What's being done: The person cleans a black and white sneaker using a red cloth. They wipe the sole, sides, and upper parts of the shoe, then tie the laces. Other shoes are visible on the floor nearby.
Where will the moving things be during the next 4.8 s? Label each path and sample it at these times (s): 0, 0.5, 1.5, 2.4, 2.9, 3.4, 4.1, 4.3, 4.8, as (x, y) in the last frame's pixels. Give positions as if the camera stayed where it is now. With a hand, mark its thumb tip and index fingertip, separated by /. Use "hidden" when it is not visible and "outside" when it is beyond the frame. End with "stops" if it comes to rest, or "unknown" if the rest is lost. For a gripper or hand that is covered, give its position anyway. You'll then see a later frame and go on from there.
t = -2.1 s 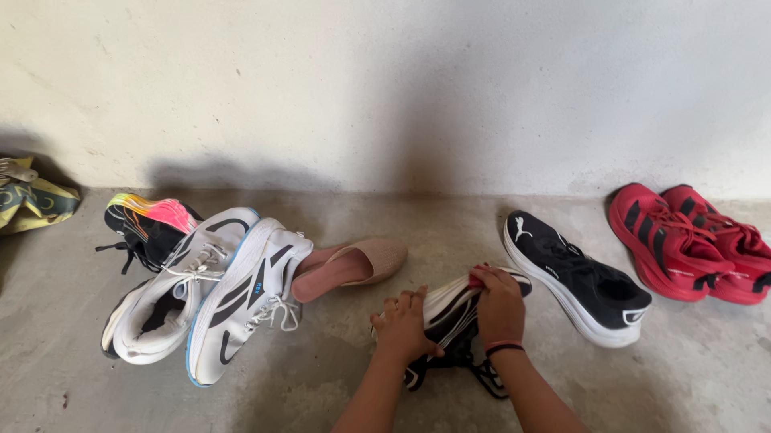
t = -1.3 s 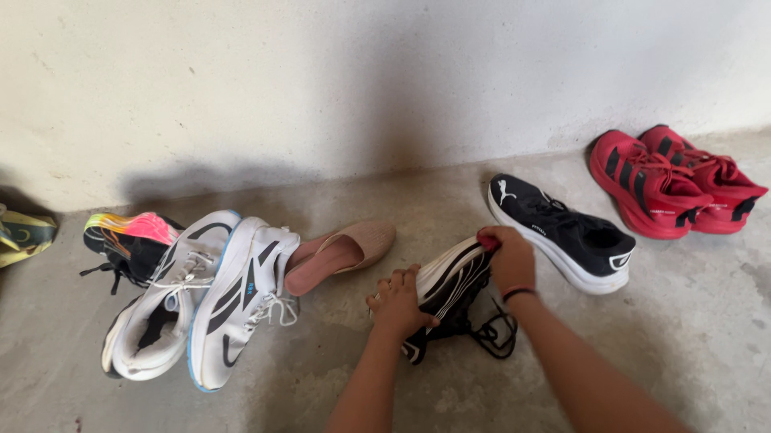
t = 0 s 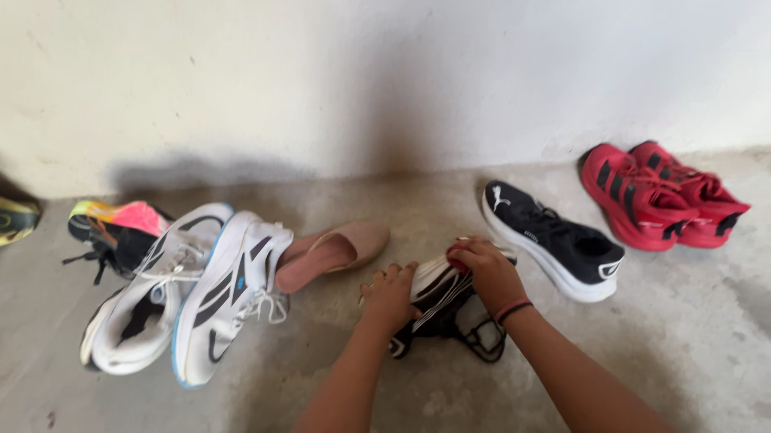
black and white sneaker: (438, 292) (465, 277) (422, 290) (424, 296) (405, 285) (429, 296) (426, 292) (424, 294) (431, 290)
red cloth: (458, 257) (429, 265) (508, 287) (474, 263) (456, 251) (392, 278) (354, 291) (341, 272) (390, 290)
left hand: (418, 316)/(412, 264) (426, 315)/(399, 259) (465, 277)/(465, 270) (515, 264)/(523, 258) (449, 275)/(465, 264) (379, 281)/(393, 279) (340, 315)/(361, 296) (327, 297)/(345, 270) (372, 309)/(393, 285)
right hand: (467, 262)/(453, 253) (427, 284)/(424, 264) (527, 280)/(511, 265) (505, 278)/(511, 256) (498, 263)/(491, 237) (435, 247)/(440, 247) stops

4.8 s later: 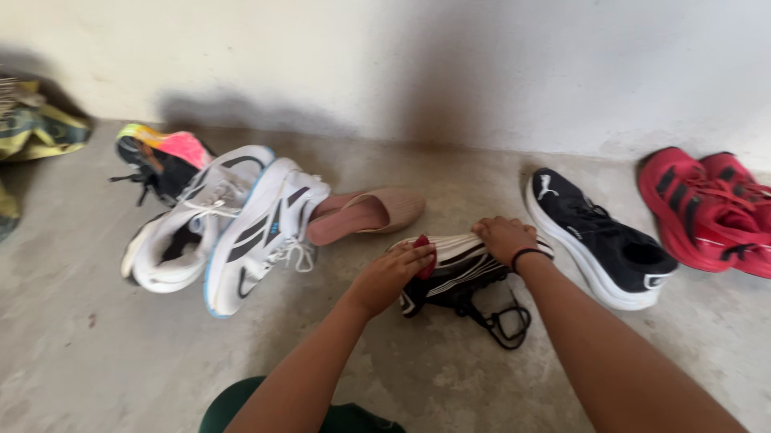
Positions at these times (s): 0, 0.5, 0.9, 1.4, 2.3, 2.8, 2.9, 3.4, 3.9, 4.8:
red cloth: (425, 256) (450, 215) (433, 238) (387, 241) (414, 233) (398, 228) (406, 227) (448, 228) (450, 223) (387, 242)
left hand: (404, 272)/(429, 252) (432, 227)/(450, 210) (423, 251)/(439, 234) (383, 249)/(381, 230) (404, 251)/(416, 224) (393, 241)/(390, 219) (400, 244)/(400, 215) (440, 250)/(452, 230) (433, 246)/(446, 221) (387, 244)/(386, 233)

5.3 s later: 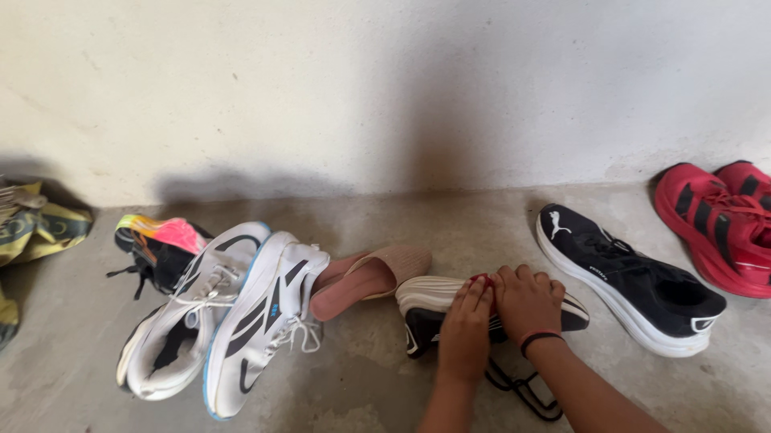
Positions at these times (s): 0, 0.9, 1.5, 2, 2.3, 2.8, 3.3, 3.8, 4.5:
black and white sneaker: (487, 313) (480, 310) (478, 316) (486, 329) (482, 309) (480, 307) (474, 304) (489, 307) (500, 297)
red cloth: (482, 284) (442, 283) (385, 314) (472, 260) (498, 279) (512, 277) (536, 279) (559, 280) (603, 378)
left hand: (484, 309)/(488, 285) (444, 307)/(448, 278) (379, 317)/(382, 296) (463, 265)/(463, 246) (465, 321)/(450, 267) (468, 332)/(443, 266) (471, 329)/(449, 267) (467, 332)/(446, 268) (427, 303)/(417, 301)
right hand: (497, 276)/(503, 279) (497, 274)/(505, 274) (495, 277)/(502, 277) (469, 284)/(464, 243) (497, 285)/(492, 264) (500, 293)/(490, 280) (484, 282)/(476, 272) (555, 281)/(556, 273) (606, 366)/(605, 348)

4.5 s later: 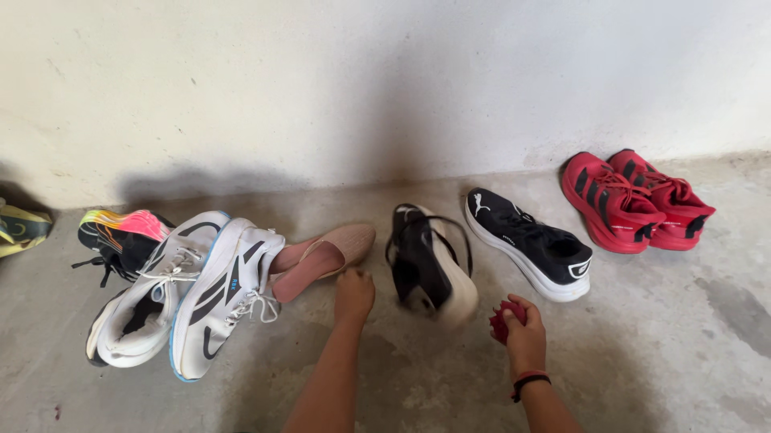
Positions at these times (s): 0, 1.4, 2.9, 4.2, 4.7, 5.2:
black and white sneaker: (430, 265) (461, 277) (416, 264) (447, 253) (419, 236) (409, 236)
red cloth: (506, 321) (476, 238) (410, 233) (467, 215) (449, 196) (437, 262)
left hand: (370, 272)/(362, 272) (441, 220)/(435, 255) (403, 182)/(406, 215) (451, 183)/(442, 213) (440, 202)/(418, 184) (403, 186)/(402, 168)
right hand: (507, 310)/(509, 298) (475, 248)/(475, 242) (409, 238)/(414, 206) (471, 207)/(470, 200) (457, 192)/(458, 192) (443, 241)/(435, 236)

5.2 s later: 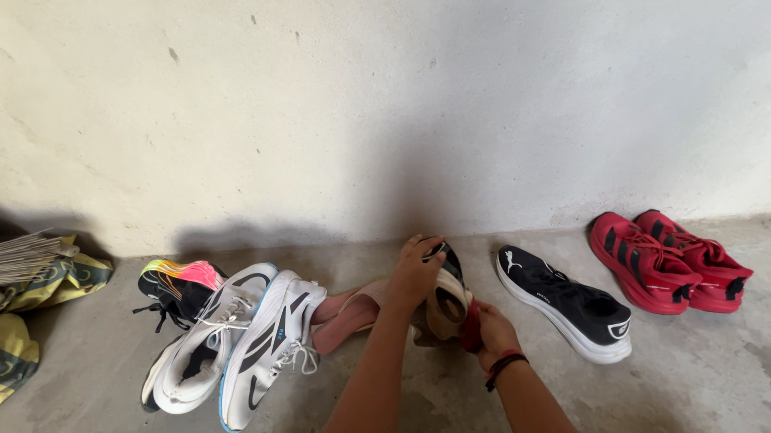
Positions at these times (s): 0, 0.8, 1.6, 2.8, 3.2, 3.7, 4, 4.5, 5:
black and white sneaker: (441, 298) (452, 302) (465, 314) (480, 318) (479, 314) (479, 307) (480, 315) (480, 305) (479, 322)
red cloth: (471, 326) (465, 268) (475, 273) (465, 248) (494, 253) (512, 281) (473, 256) (503, 334) (469, 248)
left hand: (442, 252)/(439, 235) (434, 226)/(439, 247) (441, 254)/(445, 266) (454, 248)/(461, 264) (465, 264)/(458, 262) (461, 260)/(457, 259) (469, 257)/(461, 254) (465, 261)/(458, 254) (486, 258)/(482, 260)
right hand: (476, 305)/(467, 299) (453, 262)/(447, 251) (461, 269)/(456, 259) (460, 243)/(456, 227) (494, 248)/(489, 245) (517, 277)/(515, 265) (480, 258)/(474, 249) (513, 291)/(509, 294) (475, 246)/(473, 243)

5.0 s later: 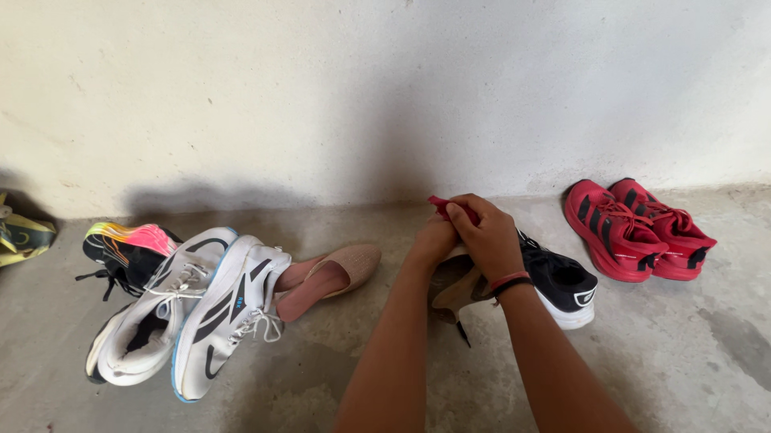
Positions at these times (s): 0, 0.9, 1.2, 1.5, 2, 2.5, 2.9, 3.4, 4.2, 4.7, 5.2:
black and white sneaker: (454, 283) (465, 264) (429, 269) (449, 252) (448, 258) (431, 276) (451, 250) (433, 270) (451, 269) (457, 274) (468, 260)
red cloth: (445, 208) (507, 240) (447, 226) (468, 267) (436, 326) (478, 225) (440, 324) (456, 208) (476, 221) (510, 277) (468, 315)
left hand: (464, 218)/(460, 221) (454, 212)/(441, 227) (448, 211)/(443, 222) (448, 212)/(441, 228) (433, 200)/(424, 216) (434, 204)/(426, 224) (430, 201)/(418, 217) (430, 202)/(429, 224) (445, 212)/(444, 230) (458, 222)/(459, 239) (456, 218)/(452, 226)
right hand: (451, 205)/(450, 202) (514, 241)/(507, 239) (439, 254)/(443, 243) (423, 294)/(421, 290) (441, 343)/(427, 345) (444, 257)/(439, 232) (438, 350)/(413, 341) (435, 236)/(437, 206) (477, 195)/(474, 185) (465, 295)/(448, 261) (459, 346)/(436, 334)

